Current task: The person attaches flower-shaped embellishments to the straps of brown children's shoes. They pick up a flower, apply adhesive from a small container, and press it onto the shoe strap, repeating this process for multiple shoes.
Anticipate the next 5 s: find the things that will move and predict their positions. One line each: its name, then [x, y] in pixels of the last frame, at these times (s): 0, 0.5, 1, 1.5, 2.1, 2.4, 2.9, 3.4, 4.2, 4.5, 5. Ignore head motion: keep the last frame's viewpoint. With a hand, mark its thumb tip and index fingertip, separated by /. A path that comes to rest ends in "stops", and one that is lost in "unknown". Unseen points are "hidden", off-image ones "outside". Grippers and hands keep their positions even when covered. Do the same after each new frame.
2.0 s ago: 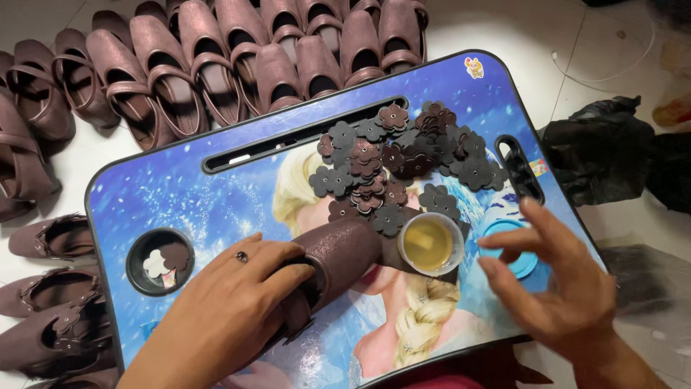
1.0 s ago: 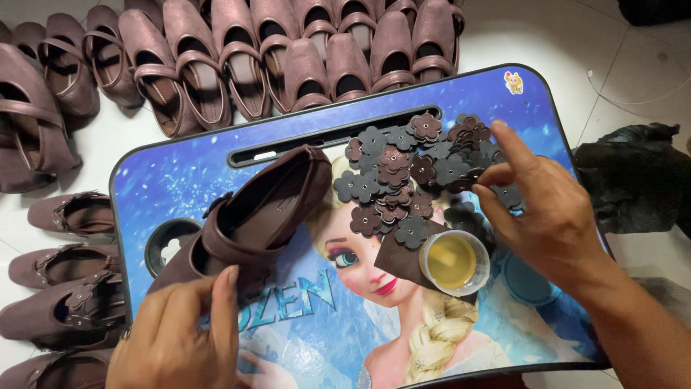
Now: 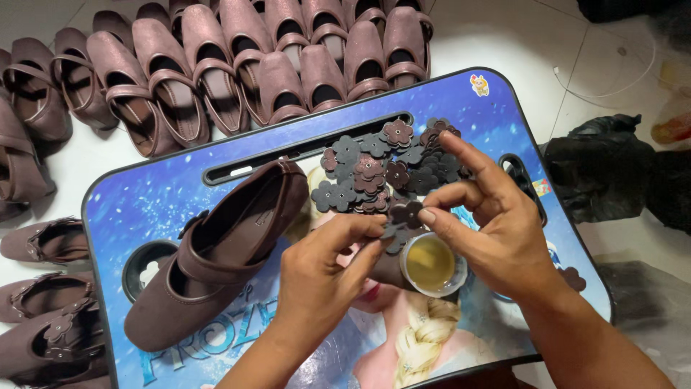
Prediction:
brown flower embellishment with gray back: [407, 214] [339, 292] [354, 322] [358, 309] [366, 321] [360, 327] [354, 328] [340, 319] [358, 323] [364, 330] [364, 334]
left hand: [378, 243]/[374, 228] [335, 296]/[327, 284] [347, 326]/[348, 304] [356, 325]/[342, 283] [352, 342]/[329, 278] [350, 344]/[326, 278] [344, 341]/[325, 280] [326, 330]/[315, 286] [340, 334]/[334, 292] [350, 340]/[344, 294] [349, 341]/[343, 294]
right hand: [426, 219]/[447, 138] [432, 308]/[441, 259] [423, 323]/[437, 272] [438, 366]/[453, 336] [384, 347]/[362, 325] [390, 338]/[367, 315] [386, 344]/[364, 322] [425, 322]/[412, 299] [421, 366]/[429, 338] [394, 362]/[369, 334] [394, 354]/[371, 324]

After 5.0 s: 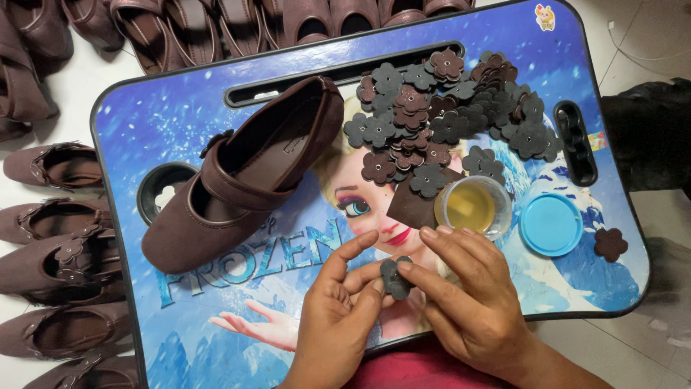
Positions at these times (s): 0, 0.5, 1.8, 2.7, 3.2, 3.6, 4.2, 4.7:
brown strap shoe: [244, 177] [244, 177] [247, 197] [216, 229] [212, 229] [215, 234] [241, 259] [249, 255]
brown flower embellishment with gray back: [396, 277] [397, 273] [279, 253] [240, 252] [236, 250] [240, 259] [259, 304] [269, 299]
left hand: [379, 283]/[373, 237] [378, 281]/[368, 230] [258, 251]/[251, 237] [270, 275]/[261, 252] [265, 262]/[257, 251] [267, 273]/[247, 274] [288, 302]/[268, 293] [291, 294]/[271, 290]
right hand: [426, 297]/[410, 266] [413, 298]/[391, 273] [331, 245]/[307, 158] [296, 242]/[250, 164] [291, 240]/[248, 171] [296, 263]/[251, 176] [300, 310]/[270, 220] [318, 293]/[283, 230]

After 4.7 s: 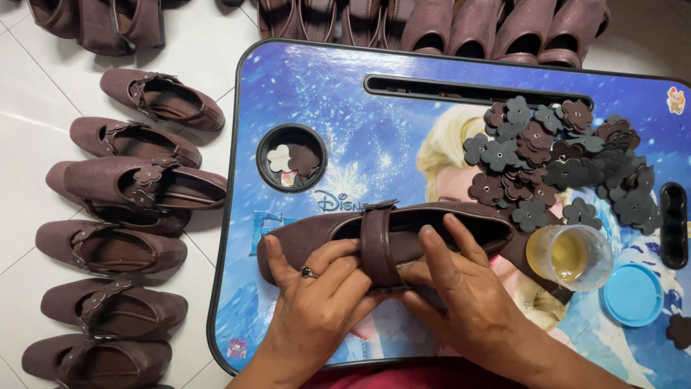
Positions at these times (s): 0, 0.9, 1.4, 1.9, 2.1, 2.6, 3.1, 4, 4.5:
brown strap shoe: [380, 243] [353, 232] [361, 215] [392, 212] stops
brown flower embellishment with gray back: [391, 290] [372, 262] [364, 251] [393, 251] stops
brown flower embellishment with gray back: hidden hidden [665, 213] [548, 315] [484, 287] [476, 274] [482, 282] [481, 297] [477, 297]
left hand: [384, 290]/[371, 281] [346, 283]/[340, 271] [356, 260]/[320, 223] [504, 321]/[520, 306] [472, 290]/[479, 280] [466, 281]/[469, 265] [464, 284]/[465, 242] [457, 293]/[455, 251] [452, 293]/[450, 249]
right hand: [407, 297]/[429, 230] [685, 242]/outside [651, 229]/outside [545, 328]/outside [556, 298]/[595, 259] [560, 313]/[593, 280] [554, 358]/[554, 324] [506, 321]/[506, 291] [508, 323]/[508, 293]

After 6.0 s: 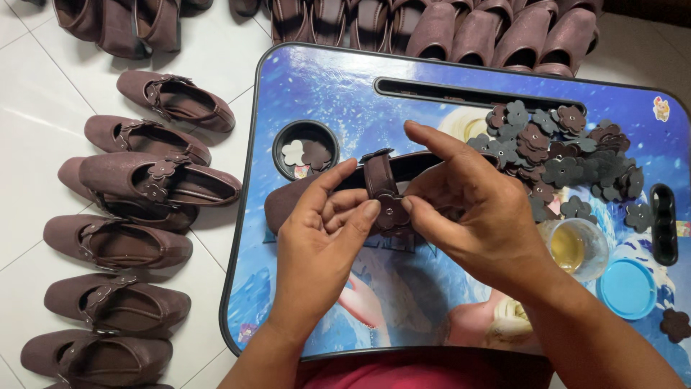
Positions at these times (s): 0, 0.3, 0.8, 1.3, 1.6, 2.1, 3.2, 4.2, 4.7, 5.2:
brown strap shoe: [373, 194] [372, 193] [371, 192] [376, 191] [382, 195] [378, 192] [383, 201] stops
brown flower embellishment with gray back: [397, 231] [396, 230] [395, 231] [395, 231] hidden hidden [378, 248] [401, 242] stops
brown flower embellishment with gray back: hidden hidden hidden hidden hidden hidden hidden [651, 207] [491, 281] [463, 274]
left hand: [369, 209]/[355, 163] [377, 215]/[356, 164] [376, 216]/[356, 165] [378, 217]/[361, 169] [383, 239]/[366, 187] [379, 229]/[360, 180] [339, 236]/[302, 189] [473, 293]/[479, 263] [478, 284]/[483, 273] [458, 277]/[455, 258]
right hand: [410, 206]/[414, 127] [405, 207]/[411, 129] [404, 208]/[410, 130] [405, 215]/[415, 131] [401, 235]/[414, 138] [395, 236]/[420, 124] [636, 232]/outside [640, 219]/outside [567, 288]/[606, 251] [541, 296]/[573, 262]

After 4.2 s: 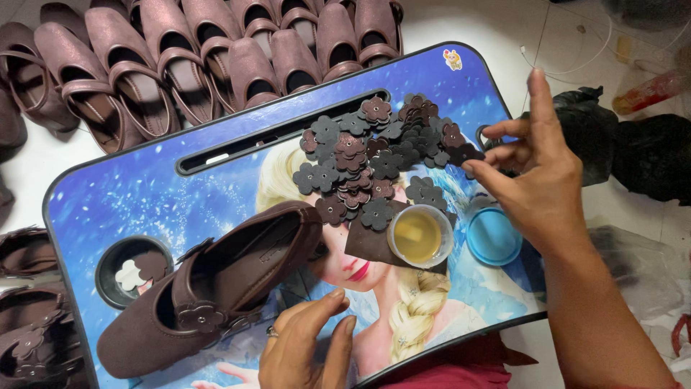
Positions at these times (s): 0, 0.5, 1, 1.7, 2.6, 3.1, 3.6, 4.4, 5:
brown flower embellishment with gray back: [465, 156] [366, 294] [351, 293] [368, 291] [366, 295] [370, 300] [355, 294] [357, 363] [325, 335]
left hand: [352, 316]/[335, 291] [355, 303]/[356, 290] [347, 298]/[338, 281] [351, 298]/[346, 261] [344, 298]/[330, 255] [350, 300]/[335, 256] [336, 302]/[312, 261] outside outside
right hand: [468, 166]/[539, 72] [425, 269]/[431, 225] [409, 287]/[421, 241] [403, 309]/[377, 286] [397, 317]/[372, 299] [391, 312]/[369, 290] [415, 323]/[398, 298] [405, 338]/[388, 274] [351, 324]/[328, 234]

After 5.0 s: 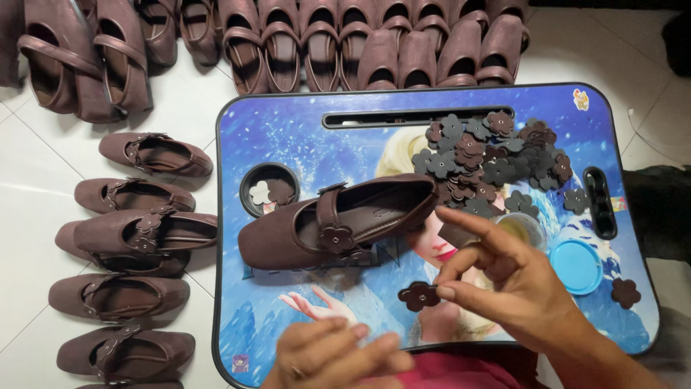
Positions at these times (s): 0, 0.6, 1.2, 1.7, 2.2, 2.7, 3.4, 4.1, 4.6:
brown strap shoe: [338, 224] [338, 223] [342, 251] [340, 251] [342, 254] [343, 257] [339, 254] [344, 255] [349, 227]
brown flower embellishment with gray back: [336, 239] [348, 240] hidden hidden hidden hidden hidden hidden [358, 250]
brown flower embellishment with gray back: [419, 295] [405, 241] [381, 260] [371, 259] [369, 257] [372, 267] [366, 258] [370, 263] [345, 208]
left hand: [383, 333]/[395, 341] [320, 193]/[289, 159] [346, 256]/[307, 208] [353, 262]/[312, 209] [369, 273]/[318, 214] [369, 280]/[321, 218] [367, 268]/[315, 211] [370, 265]/[330, 216] [316, 214]/[311, 186]
right hand: [446, 293]/[443, 216] [423, 218]/[406, 155] [393, 238]/[364, 167] [382, 241]/[353, 169] [390, 250]/[367, 174] [398, 265]/[375, 192] [390, 255]/[369, 183] [391, 259]/[368, 183] [411, 246]/[411, 169]

